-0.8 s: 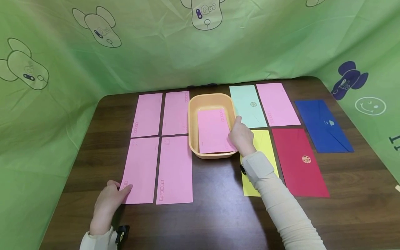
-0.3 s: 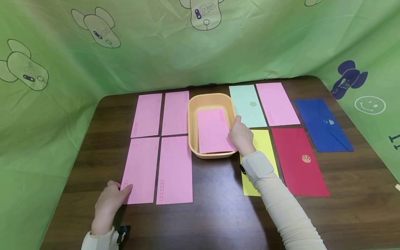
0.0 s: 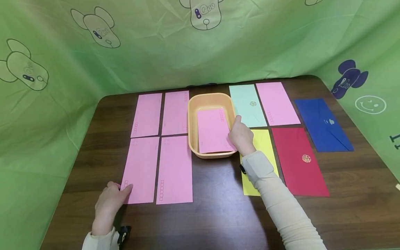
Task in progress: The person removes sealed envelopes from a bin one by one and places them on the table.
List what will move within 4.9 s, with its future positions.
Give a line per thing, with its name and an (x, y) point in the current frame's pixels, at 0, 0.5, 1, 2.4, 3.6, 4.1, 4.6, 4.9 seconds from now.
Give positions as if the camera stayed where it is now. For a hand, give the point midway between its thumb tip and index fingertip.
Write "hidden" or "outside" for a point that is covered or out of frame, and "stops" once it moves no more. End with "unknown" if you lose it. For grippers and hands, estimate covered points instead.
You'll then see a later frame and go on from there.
pink envelope: (214, 131) (214, 131) (214, 131) (213, 130) (210, 130) (200, 124) (166, 128) (140, 129)
left hand: (126, 189) (125, 187) (152, 160) (210, 148) (199, 138) (181, 136) (143, 143) (115, 145)

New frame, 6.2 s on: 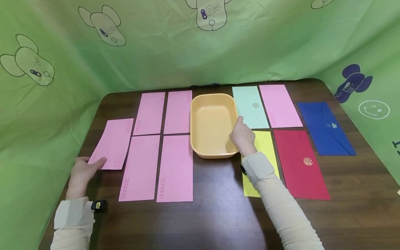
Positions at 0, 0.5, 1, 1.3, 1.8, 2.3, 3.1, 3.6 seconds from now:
left hand: (95, 159) (97, 164) (99, 161) (99, 161) (99, 162) (99, 162) (99, 161) (113, 140)
right hand: (243, 127) (243, 127) (243, 127) (243, 127) (242, 127) (242, 127) (239, 123) (238, 119)

